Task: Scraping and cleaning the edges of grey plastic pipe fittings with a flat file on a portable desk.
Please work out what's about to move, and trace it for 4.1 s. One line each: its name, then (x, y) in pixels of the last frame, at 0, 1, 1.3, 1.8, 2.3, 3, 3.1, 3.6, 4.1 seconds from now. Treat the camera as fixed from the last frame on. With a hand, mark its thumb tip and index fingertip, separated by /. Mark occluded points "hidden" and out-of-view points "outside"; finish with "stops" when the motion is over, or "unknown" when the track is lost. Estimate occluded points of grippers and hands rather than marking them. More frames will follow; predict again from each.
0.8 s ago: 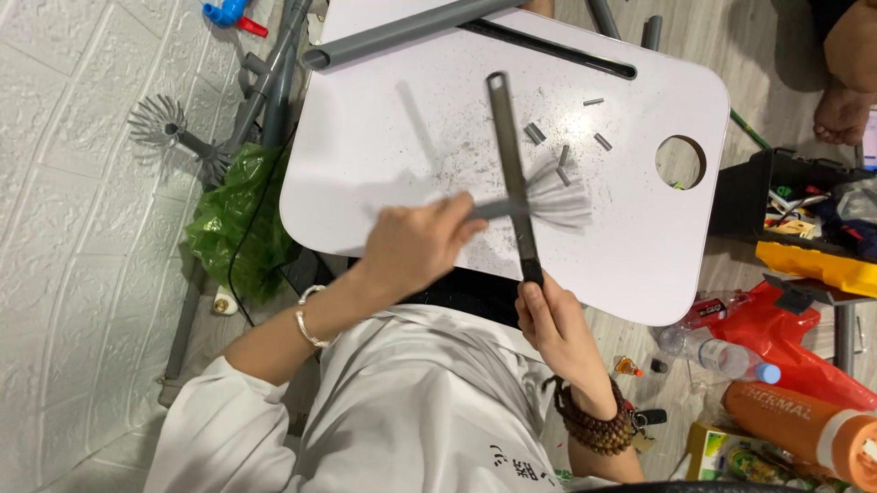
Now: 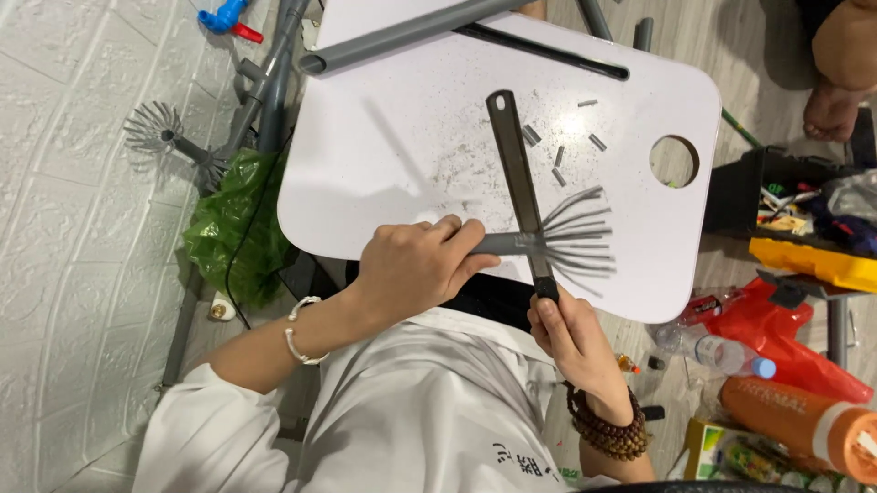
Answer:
grey plastic pipe with splayed prongs: (518, 244) (524, 255) (521, 245) (531, 274) (537, 281) (528, 248) (523, 240) (516, 213) (498, 193)
flat metal file with black handle: (525, 200) (535, 220) (529, 230) (536, 211) (549, 222) (537, 202) (528, 191) (515, 173) (504, 182)
left hand: (497, 262)/(464, 247) (496, 280)/(466, 251) (496, 280)/(469, 243) (501, 290)/(476, 263) (512, 295)/(484, 263) (498, 255)/(463, 240) (504, 265)/(474, 241) (493, 229)/(469, 222) (487, 220)/(464, 213)
right hand: (543, 300)/(539, 323) (537, 302)/(531, 314) (536, 305)/(533, 322) (542, 299)/(538, 318) (544, 303)/(538, 321) (536, 294)/(535, 317) (536, 291)/(535, 310) (537, 277)/(536, 303) (530, 286)/(533, 310)

